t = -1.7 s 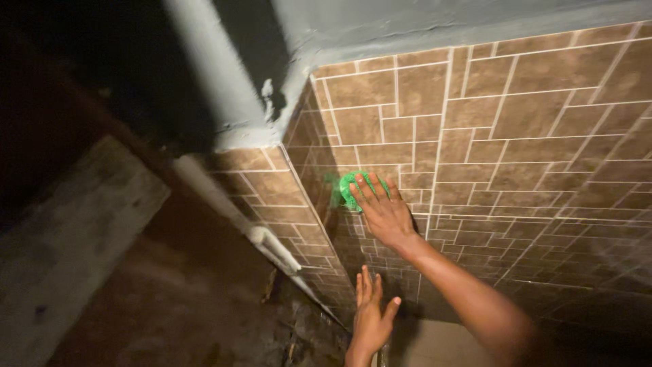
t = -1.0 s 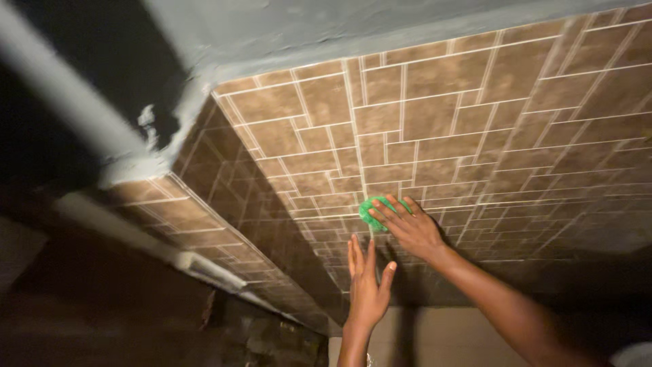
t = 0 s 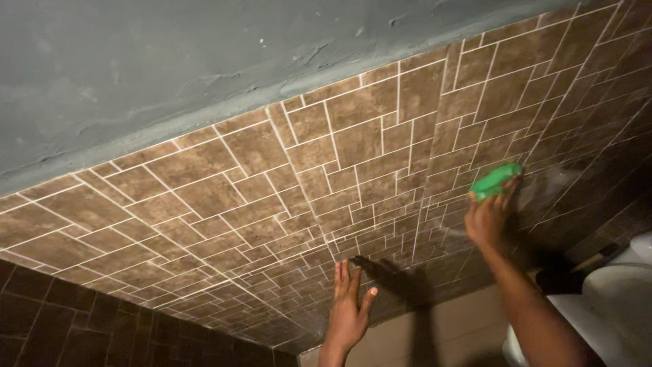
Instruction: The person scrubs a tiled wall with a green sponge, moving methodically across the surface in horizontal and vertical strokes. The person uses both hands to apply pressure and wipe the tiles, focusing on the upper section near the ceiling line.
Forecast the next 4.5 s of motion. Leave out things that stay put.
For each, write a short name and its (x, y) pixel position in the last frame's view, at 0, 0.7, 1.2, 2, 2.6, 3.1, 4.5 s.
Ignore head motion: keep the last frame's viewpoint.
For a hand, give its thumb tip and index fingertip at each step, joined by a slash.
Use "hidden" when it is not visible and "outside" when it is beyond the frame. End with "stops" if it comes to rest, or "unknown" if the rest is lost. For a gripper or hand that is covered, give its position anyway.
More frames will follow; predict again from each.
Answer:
green mesh sponge: (495, 181) (611, 27) (495, 43) (183, 130) outside (47, 239) (605, 55)
left hand: (374, 290)/(356, 267) (377, 267)/(351, 236) (304, 206)/(257, 172) (179, 252)/(117, 229) (108, 360)/(53, 342) (132, 338)/(86, 316) (331, 227)/(292, 199)
right hand: (471, 193)/(500, 182) (561, 66)/(638, 24) (464, 75)/(521, 12) (174, 169)/(169, 110) outside (86, 256)/(26, 231) (561, 84)/(618, 41)

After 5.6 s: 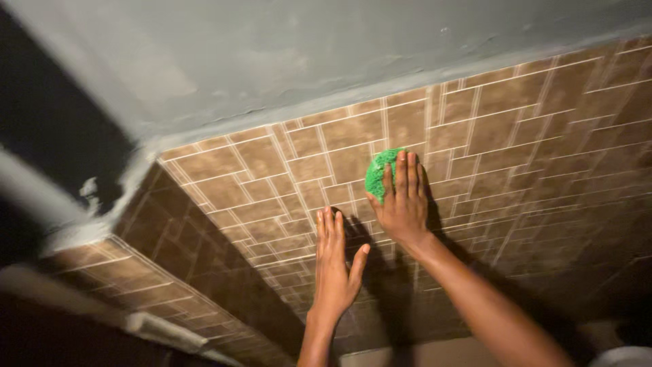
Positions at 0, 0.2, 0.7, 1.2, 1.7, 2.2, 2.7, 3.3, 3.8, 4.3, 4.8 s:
green mesh sponge: (387, 174) (327, 191) (246, 220) (314, 217) (410, 205) (514, 184) outside (641, 188) (421, 279) (377, 292) (381, 281)
left hand: (366, 245)/(337, 211) (325, 256)/(291, 225) (285, 286)/(253, 256) (333, 267)/(303, 237) (414, 243)/(381, 213) (419, 235)/(386, 208) (419, 232)/(386, 207) (428, 248)/(406, 227) (410, 265)/(408, 251) (357, 285)/(364, 264) (364, 286)/(358, 260)
right hand: (367, 192)/(388, 162) (317, 212)/(325, 181) (263, 232)/(241, 212) (322, 232)/(310, 213) (401, 220)/(410, 197) (489, 208)/(522, 174) (615, 161)/outside outside (446, 267)/(425, 266) (398, 272)/(389, 265) (392, 279)/(389, 261)

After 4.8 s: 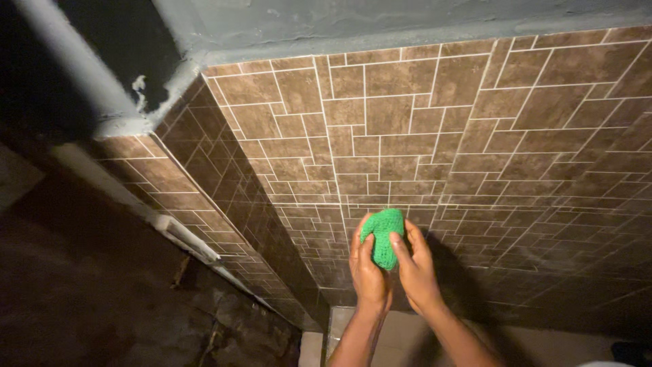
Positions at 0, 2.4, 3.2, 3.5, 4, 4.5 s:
green mesh sponge: (384, 236) (323, 57) (471, 44) (493, 47) (510, 49) outside
left hand: (367, 236)/(366, 213) (341, 61)/(322, 34) (510, 56)/(492, 21) (534, 56)/(512, 19) (543, 57)/(527, 19) outside

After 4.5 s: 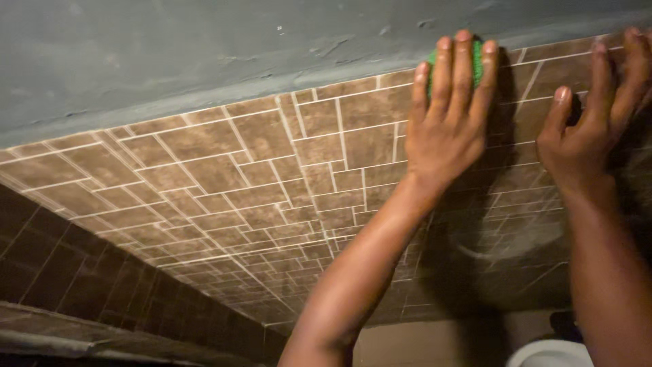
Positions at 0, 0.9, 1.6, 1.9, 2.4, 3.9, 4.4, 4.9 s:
green mesh sponge: (455, 67) (625, 99) (406, 129) (330, 140) (227, 166) (237, 202) (338, 180) (480, 165)
left hand: (471, 96)/(486, 45) outside (428, 153)/(433, 111) (346, 162)/(350, 125) (256, 181)/(230, 147) (264, 203)/(233, 185) (364, 190)/(346, 163) (498, 182)/(501, 149)
right hand: (566, 91)/(597, 46) outside (437, 164)/(449, 134) (369, 174)/(376, 144) (299, 188)/(300, 156) (281, 195)/(289, 164) (382, 198)/(390, 171) (503, 209)/(519, 181)

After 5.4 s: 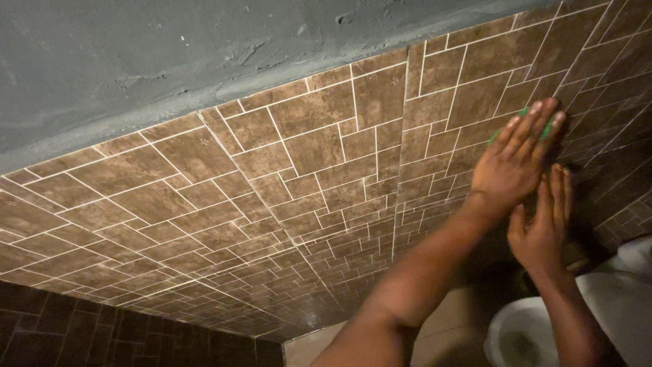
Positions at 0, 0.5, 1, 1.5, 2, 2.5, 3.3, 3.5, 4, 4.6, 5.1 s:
green mesh sponge: (526, 127) (474, 156) (347, 189) (238, 232) (111, 277) (155, 281) (361, 215) (406, 204) (482, 184) (516, 164) (615, 16)
left hand: (539, 156)/(558, 114) (483, 181)/(499, 145) (357, 207)/(362, 178) (255, 246)/(239, 222) (142, 280)/(98, 269) (180, 278)/(137, 279) (375, 227)/(369, 206) (420, 220)/(418, 194) (489, 209)/(499, 180) (466, 207)/(487, 166) (284, 154)/(256, 115)
right hand: (518, 203)/(542, 172) (486, 210)/(502, 181) (375, 214)/(385, 184) (289, 254)/(290, 223) (259, 260)/(262, 228) (254, 267)/(258, 232) (377, 261)/(385, 231) (413, 251)/(424, 224) (490, 215)/(487, 205) (508, 176)/(516, 169) (606, 49)/(645, 23)

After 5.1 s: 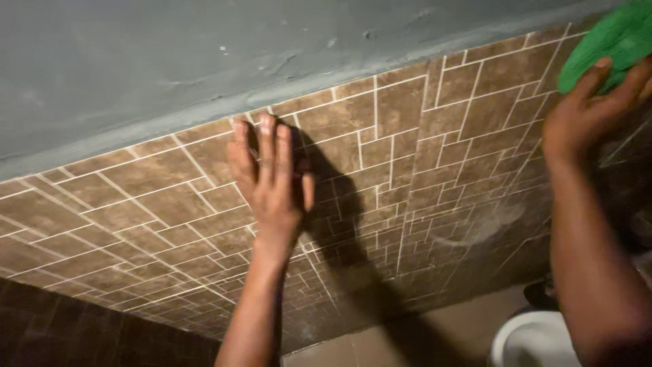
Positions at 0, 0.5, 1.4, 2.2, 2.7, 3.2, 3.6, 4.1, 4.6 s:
green mesh sponge: (609, 46) (538, 41) (174, 143) outside (26, 225) (241, 158) (401, 118) (556, 88) (420, 150)
left hand: (306, 165)/(285, 129) (233, 153)/(196, 121) (114, 203)/(61, 169) outside outside (210, 213)/(184, 187) (231, 200)/(201, 179) (225, 201)/(193, 182) (228, 196)/(195, 182)
right hand: (602, 75)/(637, 52) (536, 68)/(561, 24) (188, 164)/(172, 124) outside (51, 243)/(19, 218) (257, 178)/(246, 145) (404, 137)/(414, 100) (549, 106)/(578, 67) (421, 169)/(434, 135)

